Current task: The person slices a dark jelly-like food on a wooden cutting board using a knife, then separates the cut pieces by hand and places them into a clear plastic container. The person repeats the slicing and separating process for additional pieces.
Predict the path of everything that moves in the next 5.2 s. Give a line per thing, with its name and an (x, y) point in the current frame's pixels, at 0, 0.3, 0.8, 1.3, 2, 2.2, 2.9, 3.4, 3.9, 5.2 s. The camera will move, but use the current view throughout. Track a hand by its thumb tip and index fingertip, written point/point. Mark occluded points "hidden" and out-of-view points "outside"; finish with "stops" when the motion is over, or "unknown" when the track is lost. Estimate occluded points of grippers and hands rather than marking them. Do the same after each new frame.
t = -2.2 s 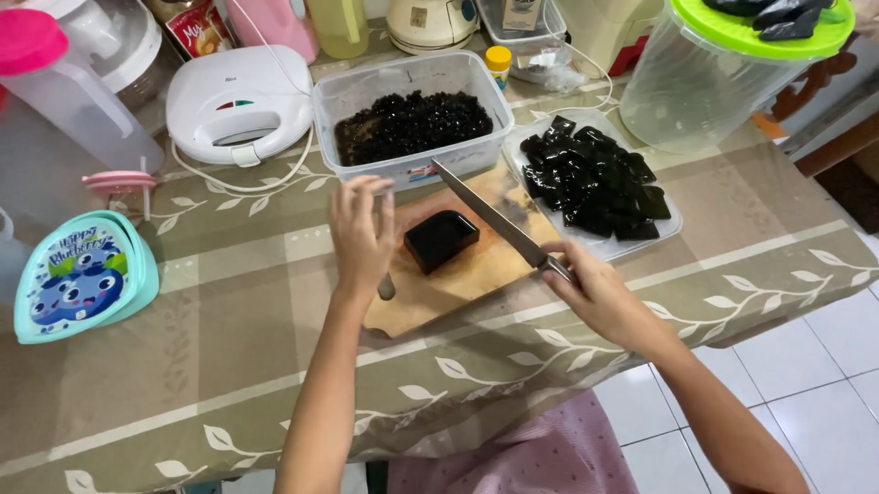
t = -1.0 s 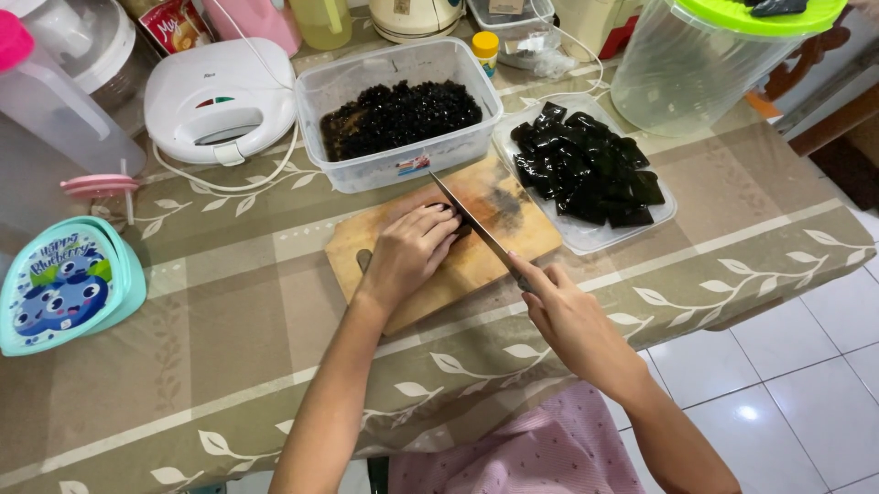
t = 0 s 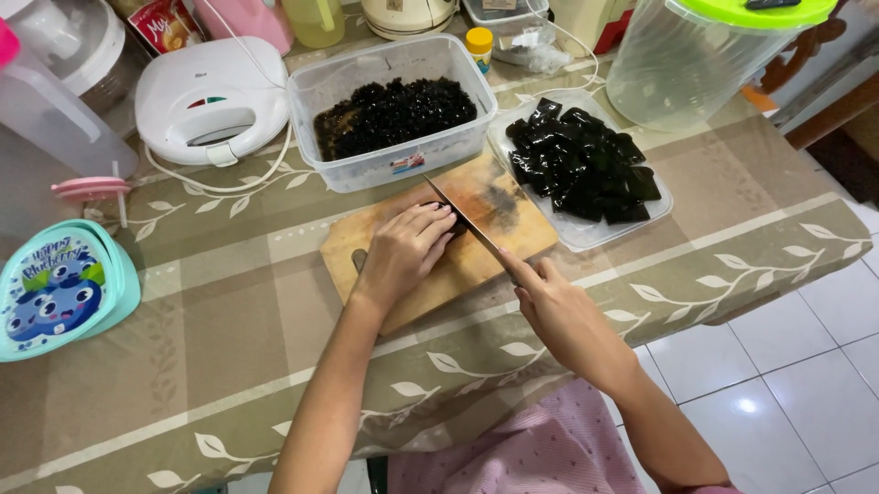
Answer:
kitchen knife: (483, 239) (485, 243) (484, 245) (500, 255) (487, 244) (487, 244) (481, 242) (479, 243) (477, 244) (488, 248)
right hand: (524, 295)/(500, 254) (526, 301)/(502, 259) (519, 297)/(497, 257) (542, 314)/(521, 274) (535, 307)/(511, 261) (536, 306)/(511, 262) (523, 301)/(502, 259) (520, 300)/(496, 257) (517, 303)/(493, 257) (538, 315)/(516, 269)

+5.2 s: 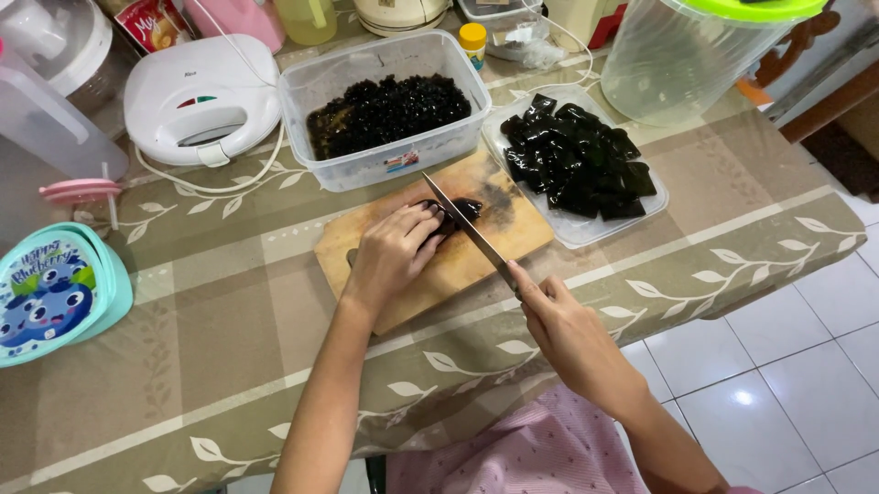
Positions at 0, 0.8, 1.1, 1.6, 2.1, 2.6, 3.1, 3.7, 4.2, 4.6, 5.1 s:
kitchen knife: (482, 243) (475, 242) (475, 242) (471, 241) (469, 240) (466, 243) (465, 247) (483, 265) (497, 250) (477, 242) (471, 246)
right hand: (532, 309)/(510, 264) (522, 304)/(498, 258) (521, 304)/(496, 259) (516, 302)/(491, 256) (510, 301)/(486, 253) (510, 303)/(482, 255) (501, 302)/(476, 253) (535, 333)/(510, 287) (540, 304)/(521, 262) (526, 308)/(504, 261) (519, 308)/(495, 265)

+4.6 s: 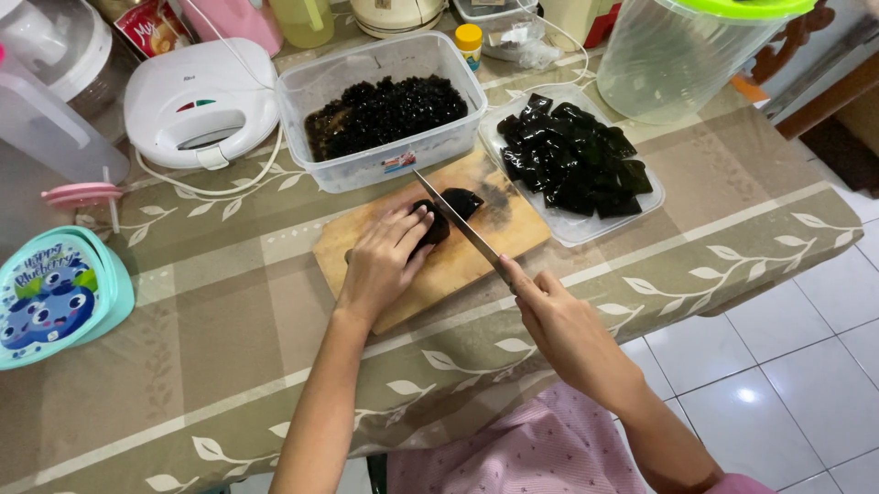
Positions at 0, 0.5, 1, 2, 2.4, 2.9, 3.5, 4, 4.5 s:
kitchen knife: (475, 239) (469, 243) (469, 244) (465, 244) (464, 244) (460, 246) (477, 266) (483, 250) (469, 241)
right hand: (525, 304)/(503, 258) (518, 304)/(493, 262) (518, 305)/(493, 263) (514, 308)/(484, 258) (511, 308)/(481, 257) (499, 302)/(472, 252) (534, 338)/(506, 288) (525, 307)/(504, 263) (520, 306)/(497, 261)

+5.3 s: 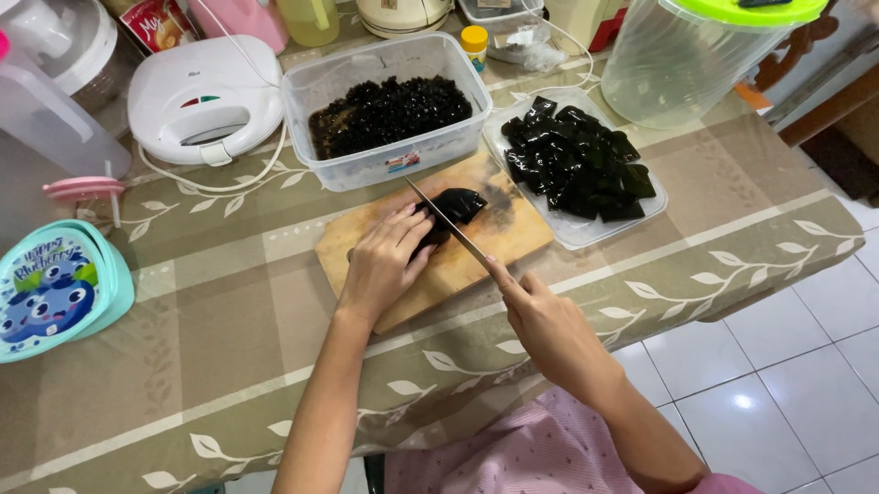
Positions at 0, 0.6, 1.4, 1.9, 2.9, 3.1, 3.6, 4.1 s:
right hand: (513, 304)/(488, 260) (511, 309)/(484, 262) (496, 299)/(471, 253) (502, 309)/(476, 262) (516, 304)/(495, 258) (512, 304)/(489, 258) (509, 306)/(485, 260) (510, 310)/(484, 265)

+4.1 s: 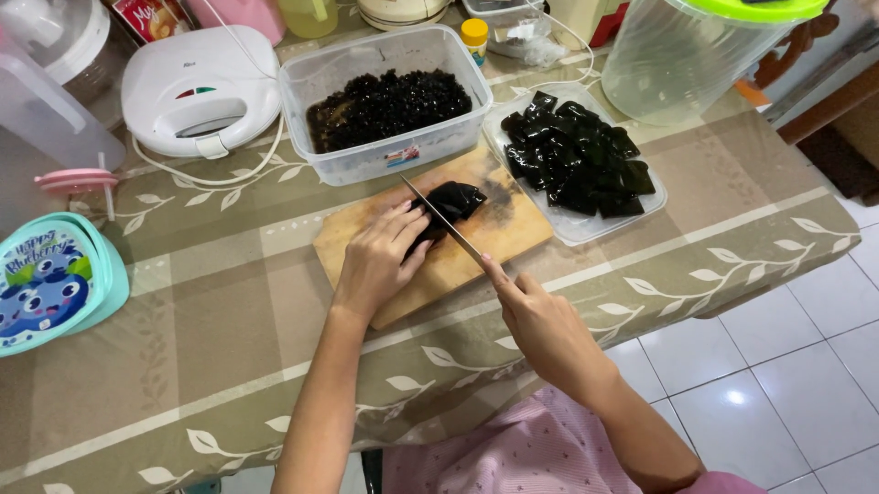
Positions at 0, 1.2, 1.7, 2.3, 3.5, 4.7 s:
kitchen knife: (460, 239) (456, 244) (463, 257) (476, 244) (457, 239) (460, 243)
right hand: (508, 304)/(482, 259) (495, 297)/(468, 249) (516, 330)/(488, 278) (516, 305)/(497, 260) (504, 300)/(480, 254) (506, 309)/(478, 257)

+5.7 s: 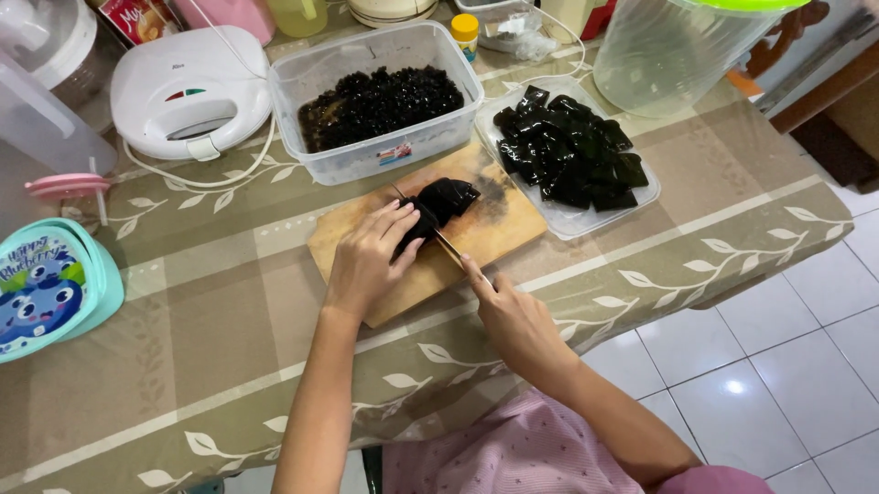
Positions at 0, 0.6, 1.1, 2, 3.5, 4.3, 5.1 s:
kitchen knife: (449, 247) (466, 258) (455, 242) (449, 238) (445, 247) (463, 252) (447, 241)
right hand: (491, 306)/(466, 255) (510, 320)/(489, 277) (507, 307)/(481, 260) (495, 303)/(471, 258) (485, 302)/(457, 252) (509, 313)/(487, 271) (500, 305)/(474, 262)

